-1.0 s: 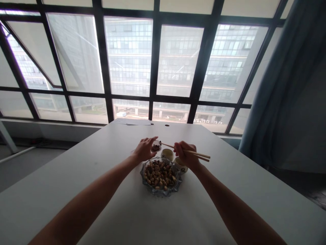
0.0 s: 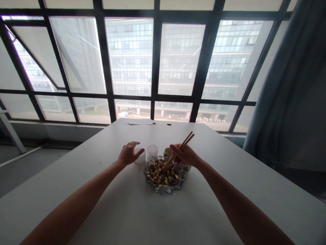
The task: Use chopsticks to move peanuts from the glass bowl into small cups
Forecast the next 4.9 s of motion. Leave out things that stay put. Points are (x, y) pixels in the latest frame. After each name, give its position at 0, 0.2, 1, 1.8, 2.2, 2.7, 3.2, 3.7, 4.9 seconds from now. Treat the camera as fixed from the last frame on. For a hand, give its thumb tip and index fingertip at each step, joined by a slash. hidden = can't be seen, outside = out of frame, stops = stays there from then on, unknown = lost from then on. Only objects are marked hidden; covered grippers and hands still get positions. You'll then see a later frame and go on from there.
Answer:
pair of wooden chopsticks: (178, 151) (180, 151) (171, 156) (174, 152) (175, 156) (173, 158) (172, 161) (171, 158) (184, 144)
right hand: (169, 146)/(174, 157) (172, 144)/(176, 156) (159, 156)/(164, 164) (164, 150)/(168, 159) (161, 157)/(170, 166) (160, 157)/(168, 165) (158, 161)/(168, 166) (159, 158)/(167, 164) (178, 134)/(179, 144)

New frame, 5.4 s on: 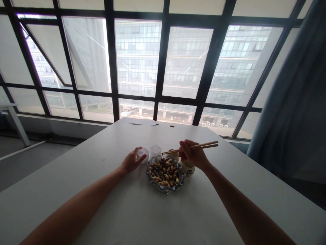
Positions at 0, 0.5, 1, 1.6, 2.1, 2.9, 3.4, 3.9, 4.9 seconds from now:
pair of wooden chopsticks: (191, 148) (192, 146) (166, 154) (193, 166) (189, 168) (197, 163) (196, 168) (195, 159) (204, 157)
left hand: (146, 155)/(142, 148) (148, 159)/(144, 147) (147, 160)/(144, 149) (146, 157)/(143, 148) (146, 156)/(143, 149) (146, 156)/(143, 149) (147, 156)/(143, 149) (147, 156)/(143, 149) (159, 151)/(154, 141)
right hand: (179, 142)/(182, 151) (184, 137)/(183, 147) (156, 151)/(160, 157) (182, 161)/(184, 169) (185, 161)/(185, 171) (194, 154)/(190, 165) (185, 165)/(189, 175) (198, 148)/(193, 158) (204, 147)/(198, 157)

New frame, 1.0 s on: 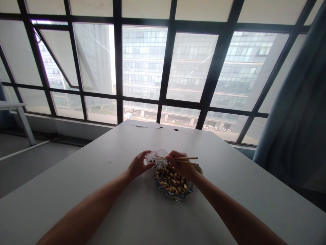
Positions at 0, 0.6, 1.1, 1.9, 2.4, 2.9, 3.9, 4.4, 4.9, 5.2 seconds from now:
pair of wooden chopsticks: (176, 159) (204, 173) (199, 175) (209, 170) (208, 175) (206, 166) (215, 164) (222, 163) (230, 160) (232, 160)
peanut: hidden hidden hidden hidden hidden hidden (182, 163) (188, 160) (195, 155) (197, 154)
left hand: (155, 164)/(151, 152) (154, 161)/(149, 152) (154, 160)/(150, 152) (154, 160)/(150, 152) (154, 160)/(150, 153) (154, 160)/(150, 153) (166, 156)/(161, 145) (167, 157)/(168, 144) (187, 164)/(180, 154) (190, 166)/(183, 159)
right hand: (166, 156)/(169, 163) (193, 167)/(194, 176) (195, 167)/(195, 177) (206, 160)/(201, 171) (196, 172)/(200, 182) (209, 154)/(203, 164) (217, 154)/(208, 164) (222, 152)/(212, 162) (232, 149)/(220, 158) (234, 149)/(223, 158)

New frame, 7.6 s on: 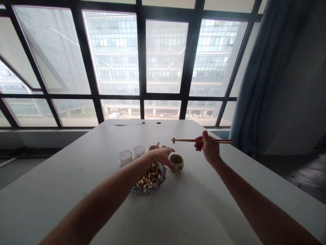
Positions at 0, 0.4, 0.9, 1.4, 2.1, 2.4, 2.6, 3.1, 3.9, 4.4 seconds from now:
pair of wooden chopsticks: (203, 141) (206, 140) (210, 140) (203, 143) (176, 157) (173, 159) (173, 161) (172, 161) (171, 162) (175, 161)
beige ceramic cup with black character: (176, 162) (174, 155) (172, 149) (169, 155) (163, 156) stops
left hand: (176, 171)/(176, 153) (174, 164)/(174, 149) (170, 156)/(175, 145) (172, 163)/(169, 148) (137, 158)/(139, 151) (134, 152)/(133, 148) (128, 152)/(125, 147) (131, 157)/(126, 149) stops
right hand: (204, 130)/(197, 140) (209, 128)/(200, 138) (213, 129)/(204, 138) (202, 132)/(197, 143) (172, 146)/(172, 158) (164, 154)/(170, 163) (161, 160)/(169, 166) (165, 153)/(167, 163) (162, 156)/(165, 164) (166, 156)/(169, 165)

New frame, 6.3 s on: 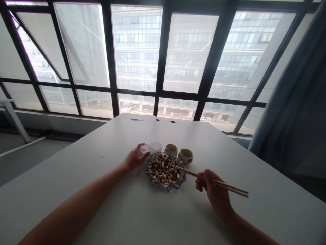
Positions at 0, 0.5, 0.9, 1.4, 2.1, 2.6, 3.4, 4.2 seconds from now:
pair of wooden chopsticks: (209, 180) (203, 193) (205, 190) (207, 178) (208, 181) (196, 156) (190, 160) (184, 166)
left hand: (149, 152)/(145, 144) (147, 156)/(144, 142) (145, 154)/(144, 143) (145, 146)/(138, 136) (158, 147)/(162, 136) (160, 151)/(162, 138) (158, 146)/(155, 139) (143, 150)/(137, 143)
right hand: (205, 169)/(198, 175) (195, 189)/(191, 189) (195, 185)/(192, 185) (204, 168)/(198, 174) (203, 171)/(197, 177) (190, 148)/(186, 153) (181, 153)/(184, 165) (171, 164)/(173, 172)

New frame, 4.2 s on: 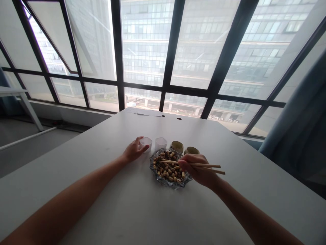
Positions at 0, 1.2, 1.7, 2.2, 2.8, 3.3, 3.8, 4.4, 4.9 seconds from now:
pair of wooden chopsticks: (193, 165) (201, 148) (203, 158) (211, 146) (182, 145) (193, 157) (192, 170) (200, 158) (199, 159)
left hand: (148, 145)/(143, 138) (148, 146)/(144, 138) (148, 147)/(144, 138) (145, 151)/(145, 139) (147, 152)/(146, 139) stops
right hand: (179, 162)/(180, 170) (200, 139)/(195, 146) (191, 152)/(192, 159) (206, 137)/(201, 143) (177, 136)/(173, 146) (186, 148)/(185, 159) (178, 165)/(189, 175) (189, 149)/(192, 163) (187, 149)/(190, 162)

